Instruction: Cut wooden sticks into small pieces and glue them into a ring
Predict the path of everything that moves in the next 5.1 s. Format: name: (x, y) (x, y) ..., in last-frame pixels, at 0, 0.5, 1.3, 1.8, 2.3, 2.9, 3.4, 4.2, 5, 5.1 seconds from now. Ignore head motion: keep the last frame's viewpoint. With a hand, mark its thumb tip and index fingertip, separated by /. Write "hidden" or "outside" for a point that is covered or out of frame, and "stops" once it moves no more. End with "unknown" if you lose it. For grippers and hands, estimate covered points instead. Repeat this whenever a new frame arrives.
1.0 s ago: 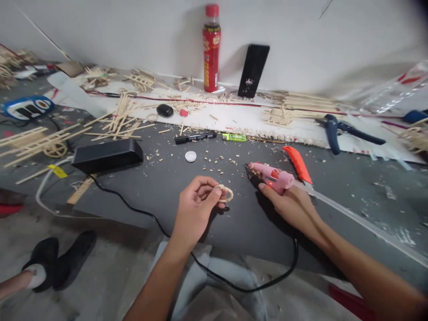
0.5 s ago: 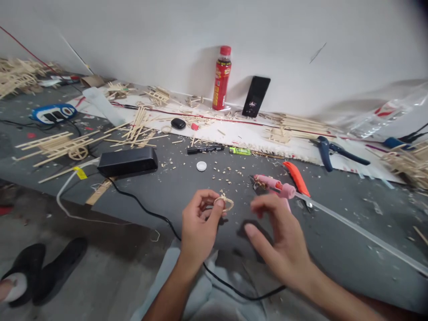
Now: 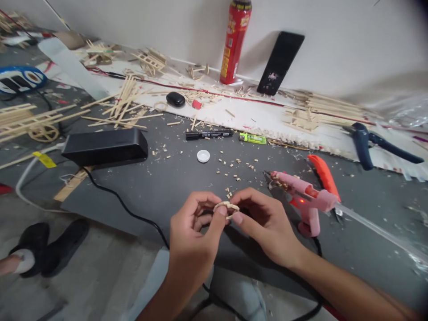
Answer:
small wooden ring: (227, 210) (230, 213) (231, 214) (232, 216) (231, 216) (230, 215) (230, 217) (230, 217) (232, 217) (234, 216)
left hand: (225, 204)/(222, 205) (227, 206)/(228, 202) (225, 207)/(224, 206) (229, 209)/(234, 207) (229, 211)/(236, 210) (231, 211)/(235, 208) (233, 212)/(235, 209) (233, 209)/(235, 208) (234, 209)/(236, 207) (232, 207)/(236, 205)
right hand: (230, 213)/(232, 212) (232, 215)/(236, 221) (233, 213)/(237, 219) (234, 216)/(238, 218) (232, 217)/(237, 217) (235, 214)/(239, 209) (237, 212)/(240, 217) (236, 210)/(238, 217) (237, 209)/(240, 212) (238, 207)/(241, 209)

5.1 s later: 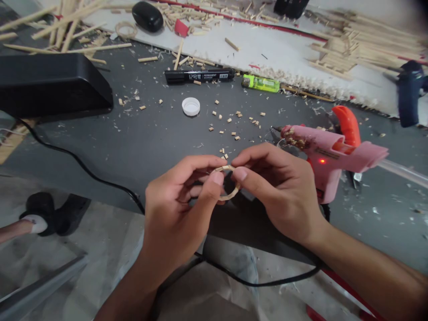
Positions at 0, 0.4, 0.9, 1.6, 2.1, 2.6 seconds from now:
small wooden ring: (225, 182) (228, 178) (226, 168) outside (97, 24) (97, 24)
left hand: (222, 170)/(228, 167) (221, 172)/(224, 160) (222, 171)/(217, 156) outside (111, 3)/outside unknown
right hand: (230, 170)/(235, 172) (234, 166)/(241, 167) (232, 170)/(236, 159) (226, 171)/(223, 172) (218, 171)/(224, 185) (213, 178)/(213, 184)

